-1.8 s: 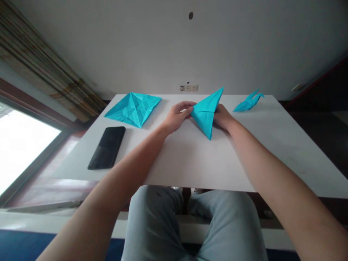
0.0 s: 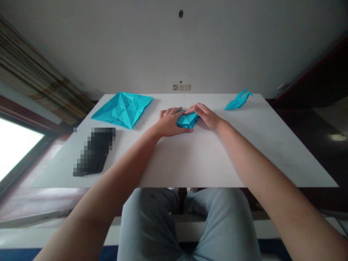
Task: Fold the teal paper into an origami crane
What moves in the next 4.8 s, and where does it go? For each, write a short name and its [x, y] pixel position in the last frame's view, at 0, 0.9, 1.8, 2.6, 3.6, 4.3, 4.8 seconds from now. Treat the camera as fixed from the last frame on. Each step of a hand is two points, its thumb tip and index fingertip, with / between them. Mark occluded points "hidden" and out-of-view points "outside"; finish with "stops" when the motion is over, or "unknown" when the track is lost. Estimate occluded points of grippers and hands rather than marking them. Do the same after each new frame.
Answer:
teal paper folded into a square: [187, 120] [185, 122] [188, 115] [185, 107] [186, 110] stops
left hand: [189, 131]/[187, 111] [185, 114]/[179, 109] [182, 98]/[174, 110] [179, 99]/[170, 110] [183, 103]/[179, 110] [183, 106]/[178, 113] [183, 107]/[177, 115]
right hand: [190, 108]/[184, 115] [184, 120]/[186, 112] [191, 107]/[190, 108] [190, 106]/[194, 111] [189, 109]/[187, 109] [187, 111]/[186, 110] [187, 112]/[186, 112]

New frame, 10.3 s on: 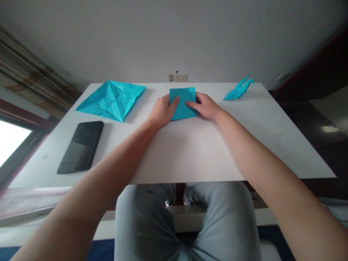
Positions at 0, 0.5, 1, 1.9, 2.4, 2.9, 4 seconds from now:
left hand: [180, 96]/[175, 106] [173, 87]/[170, 103] unknown
right hand: [183, 103]/[182, 101] [186, 96]/[182, 100] [186, 96]/[182, 101] [184, 101]/[183, 103] [183, 102]/[182, 104] stops

